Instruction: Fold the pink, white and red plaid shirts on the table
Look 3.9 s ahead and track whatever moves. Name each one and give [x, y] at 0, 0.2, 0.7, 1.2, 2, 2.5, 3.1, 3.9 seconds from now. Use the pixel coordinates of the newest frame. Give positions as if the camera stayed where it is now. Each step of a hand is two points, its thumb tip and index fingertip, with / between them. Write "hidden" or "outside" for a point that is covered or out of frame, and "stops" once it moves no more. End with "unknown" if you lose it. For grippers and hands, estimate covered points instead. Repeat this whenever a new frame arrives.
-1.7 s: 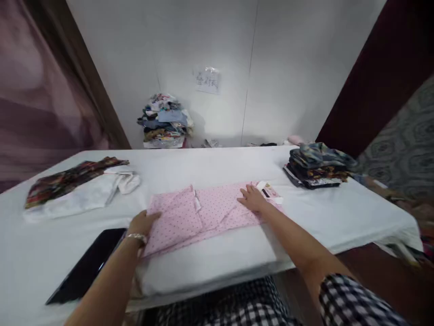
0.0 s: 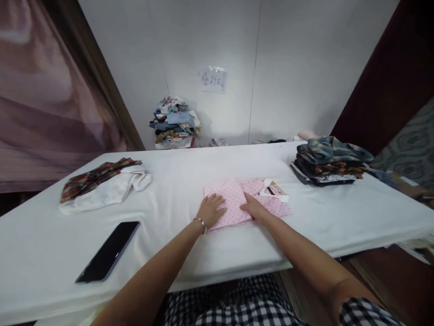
left hand: [225, 208]/[226, 201] [223, 205]/[223, 199] [221, 197]/[217, 188] [224, 192]/[219, 184] [241, 189]/[240, 180] [241, 188]/[237, 180] [243, 187]/[238, 180] [235, 177]/[231, 176]
right hand: [241, 207]/[239, 190] [242, 206]/[243, 191] [244, 208]/[242, 195] [262, 218]/[261, 211] [249, 212]/[248, 215] [257, 211]/[254, 215] [243, 213]/[243, 214] [240, 203]/[242, 195]

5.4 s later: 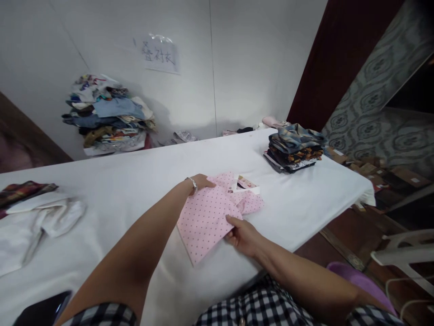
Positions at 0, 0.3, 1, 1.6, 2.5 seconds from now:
pink polka-dot shirt: [217, 211] [210, 185] [213, 224] stops
left hand: [216, 186]/[209, 183] [202, 158]/[195, 151] [192, 239]/[182, 223] [187, 240]/[187, 237] [210, 255]/[219, 231]
right hand: [226, 216]/[227, 221] [229, 186]/[229, 181] [242, 229]/[232, 217] [240, 218]/[235, 204] [239, 241]/[234, 243]

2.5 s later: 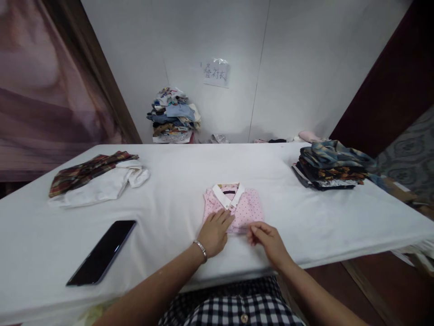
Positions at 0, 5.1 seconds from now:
white shirt: [103, 186] [88, 184]
left hand: [224, 232]/[235, 217] [82, 190]/[80, 191]

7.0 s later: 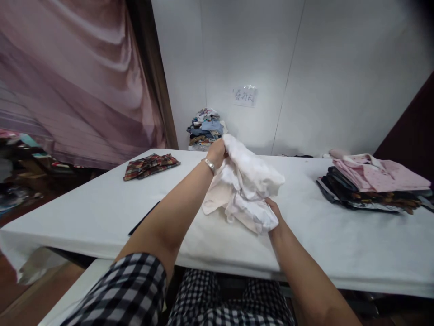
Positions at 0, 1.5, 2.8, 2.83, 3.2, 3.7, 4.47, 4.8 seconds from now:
white shirt: [245, 184] [228, 209] [231, 209] [231, 210] [232, 196] [232, 200] [237, 197] [242, 196]
left hand: [228, 140]/[229, 142] [190, 206]/[195, 197] [186, 216]/[191, 212] [185, 214]/[189, 213] [186, 179]/[189, 179] [205, 200]/[204, 198] [207, 198]/[204, 199] [199, 197]/[196, 200]
right hand: [260, 198]/[254, 196] [254, 195]/[251, 191] [249, 169]/[248, 172] [249, 170]/[249, 173] [253, 143]/[252, 144] [253, 193]/[248, 190] [251, 227]/[246, 212] [304, 207]/[303, 208]

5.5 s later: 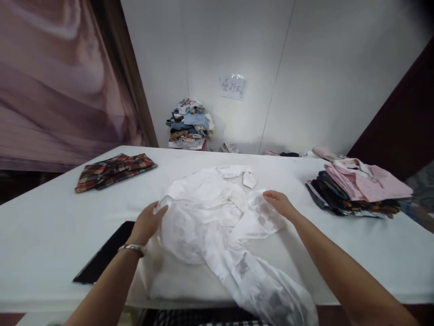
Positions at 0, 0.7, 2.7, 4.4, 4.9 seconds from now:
white shirt: [220, 222] [219, 216] [212, 206] [222, 209] [221, 201]
left hand: [164, 204]/[161, 202] [182, 178]/[179, 179] unknown
right hand: [265, 196]/[263, 195] [252, 168]/[250, 168] [257, 205]/[250, 203] [312, 226]/[307, 222] [280, 196]/[277, 189]

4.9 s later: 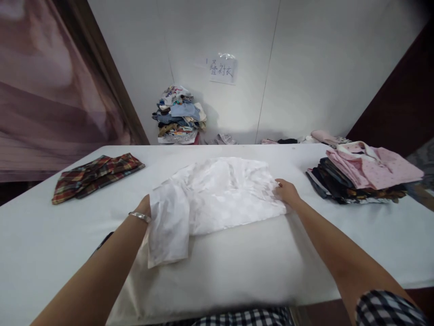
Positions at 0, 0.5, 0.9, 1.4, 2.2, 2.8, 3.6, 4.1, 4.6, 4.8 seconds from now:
white shirt: [217, 198] [216, 199] [218, 205] [203, 209] [226, 198] [222, 199] [226, 197] [228, 197] [240, 203] [241, 203]
right hand: [279, 188]/[275, 181] [253, 211]/[250, 201] [223, 245]/[220, 212] [243, 201]/[238, 190] unknown

